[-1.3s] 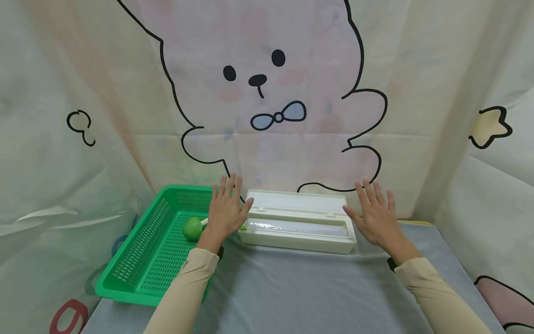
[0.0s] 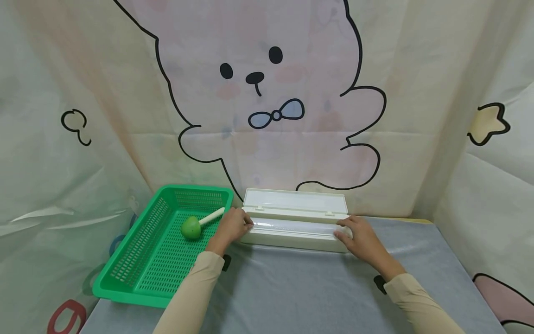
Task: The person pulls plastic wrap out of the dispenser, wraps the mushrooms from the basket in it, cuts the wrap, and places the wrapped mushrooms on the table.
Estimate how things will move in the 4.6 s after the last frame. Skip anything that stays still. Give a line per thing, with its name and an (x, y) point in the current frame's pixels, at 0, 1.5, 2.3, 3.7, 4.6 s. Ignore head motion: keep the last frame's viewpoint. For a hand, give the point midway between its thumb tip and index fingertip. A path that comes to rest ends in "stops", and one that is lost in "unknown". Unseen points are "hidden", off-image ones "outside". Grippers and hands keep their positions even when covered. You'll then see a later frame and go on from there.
clear plastic wrap sheet: (294, 226) (291, 219) (292, 215) (295, 200) (296, 199)
left hand: (256, 226) (258, 210) (256, 208) (251, 187) (245, 187)
right hand: (340, 231) (331, 230) (337, 216) (349, 194) (357, 195)

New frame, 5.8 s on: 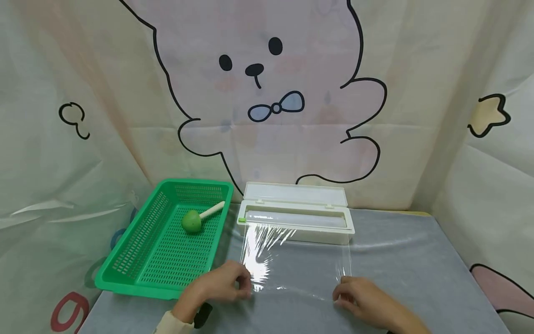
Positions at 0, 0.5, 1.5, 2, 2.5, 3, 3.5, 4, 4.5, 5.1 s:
green-capped mushroom with white stem: (197, 220) (197, 220) (197, 220) (197, 220) (197, 220) (196, 212) (214, 191) (284, 242) (291, 254) (293, 255)
left hand: (251, 297) (254, 296) (262, 283) (234, 225) (194, 208) (196, 214) (217, 193) (286, 244) (293, 258) (281, 265)
right hand: (340, 305) (334, 305) (336, 275) stops

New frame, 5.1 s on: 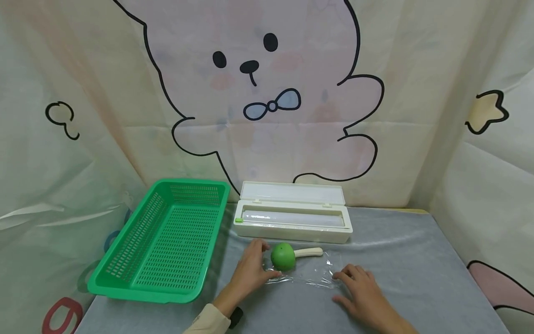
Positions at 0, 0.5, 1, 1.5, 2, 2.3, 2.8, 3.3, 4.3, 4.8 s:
green-capped mushroom with white stem: (290, 255) (290, 255) (289, 250) (290, 245) (291, 243) (290, 243) (290, 242) (291, 243) (291, 222) (291, 211)
clear plastic wrap sheet: (301, 269) (298, 267) (296, 258) (296, 248) (295, 243) (295, 242) (295, 241) (295, 242) (296, 225) (296, 211)
left hand: (279, 266) (252, 282) (253, 257) (251, 239) (251, 232) (251, 232) (251, 231) (248, 232) (248, 212) (246, 199)
right hand: (336, 291) (341, 283) (342, 273) (350, 252) (346, 241) (344, 241) (346, 238) (343, 240) (351, 218) (355, 207)

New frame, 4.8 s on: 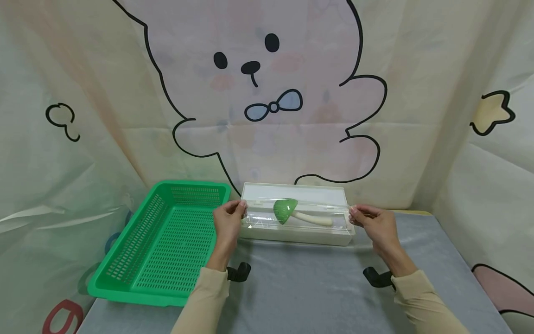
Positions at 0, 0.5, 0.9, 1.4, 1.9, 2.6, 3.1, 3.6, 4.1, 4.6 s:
green-capped mushroom with white stem: (293, 212) (295, 200) (295, 192) (296, 184) (298, 178) (299, 197) (295, 233) (294, 271) (292, 296) (292, 292)
clear plastic wrap sheet: (298, 214) (300, 201) (301, 194) (301, 188) (304, 182) (306, 197) (303, 234) (301, 263) (299, 277) (299, 281)
left hand: (248, 201) (247, 189) (245, 181) (243, 173) (241, 164) (245, 181) (246, 214) (253, 258) (257, 292) (261, 298)
right hand: (357, 209) (359, 196) (361, 187) (367, 178) (375, 170) (375, 194) (363, 229) (354, 270) (349, 304) (342, 299)

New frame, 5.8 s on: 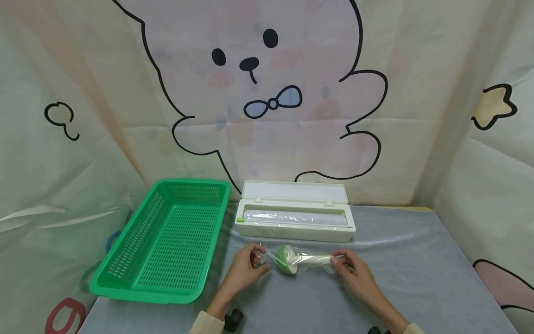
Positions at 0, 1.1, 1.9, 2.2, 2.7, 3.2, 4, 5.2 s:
green-capped mushroom with white stem: (295, 260) (291, 248) (293, 244) (295, 241) (294, 238) (290, 241) (288, 244) (288, 246)
clear plastic wrap sheet: (300, 257) (301, 246) (300, 239) (301, 237) (303, 235) (300, 238) (296, 243) (295, 244)
left hand: (270, 262) (268, 245) (266, 243) (269, 245) (272, 243) (265, 242) (270, 244) (251, 217)
right hand: (333, 260) (332, 253) (332, 249) (336, 246) (338, 242) (334, 249) (328, 249) (336, 248)

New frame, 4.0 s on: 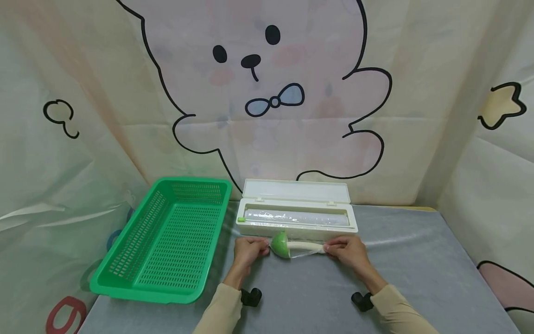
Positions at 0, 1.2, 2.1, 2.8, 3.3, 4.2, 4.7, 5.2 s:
clear plastic wrap sheet: (298, 246) (297, 248) (274, 247) stops
left hand: (271, 244) (252, 216) stops
right hand: (330, 249) (338, 248) (260, 215) (247, 220) (248, 222) (258, 222) (263, 220) (271, 225)

